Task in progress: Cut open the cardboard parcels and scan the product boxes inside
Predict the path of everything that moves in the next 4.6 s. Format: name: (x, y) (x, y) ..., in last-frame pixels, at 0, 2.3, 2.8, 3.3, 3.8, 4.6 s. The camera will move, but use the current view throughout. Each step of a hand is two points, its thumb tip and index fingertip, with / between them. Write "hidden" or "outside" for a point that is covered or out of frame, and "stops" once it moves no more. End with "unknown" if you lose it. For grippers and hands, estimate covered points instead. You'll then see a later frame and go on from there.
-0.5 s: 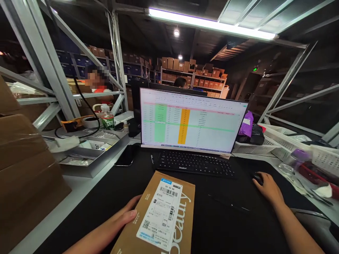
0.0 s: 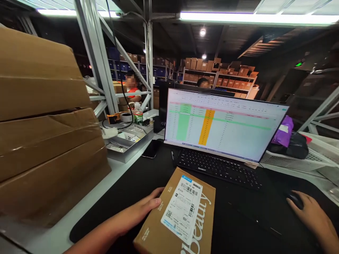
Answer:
cardboard parcel printed 'beauty': (181, 214) (176, 205) (144, 219) (186, 235) (182, 229) (182, 229)
grey handheld barcode scanner: hidden (254, 233) outside outside stops
black computer mouse: (296, 200) outside outside outside (317, 210) (320, 213)
left hand: (160, 198)/(169, 190) (160, 204)/(153, 168) (136, 221)/(152, 177) (152, 228)/(202, 231) outside/(178, 225) outside/(178, 222)
right hand: (287, 198)/(289, 192) outside unknown

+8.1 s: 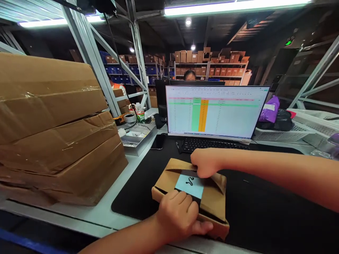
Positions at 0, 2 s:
left hand: (212, 227)/(191, 219) (177, 232)/(161, 211)
right hand: (202, 175)/(200, 175) (214, 207)/(198, 168)

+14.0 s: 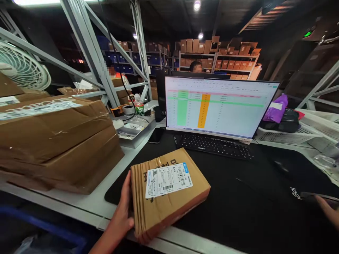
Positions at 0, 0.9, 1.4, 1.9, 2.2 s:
black computer mouse: (281, 167) (281, 167) (281, 167) (281, 167) (291, 174)
creased cardboard parcel with black characters: hidden (187, 215) (174, 206) (175, 194) (176, 195)

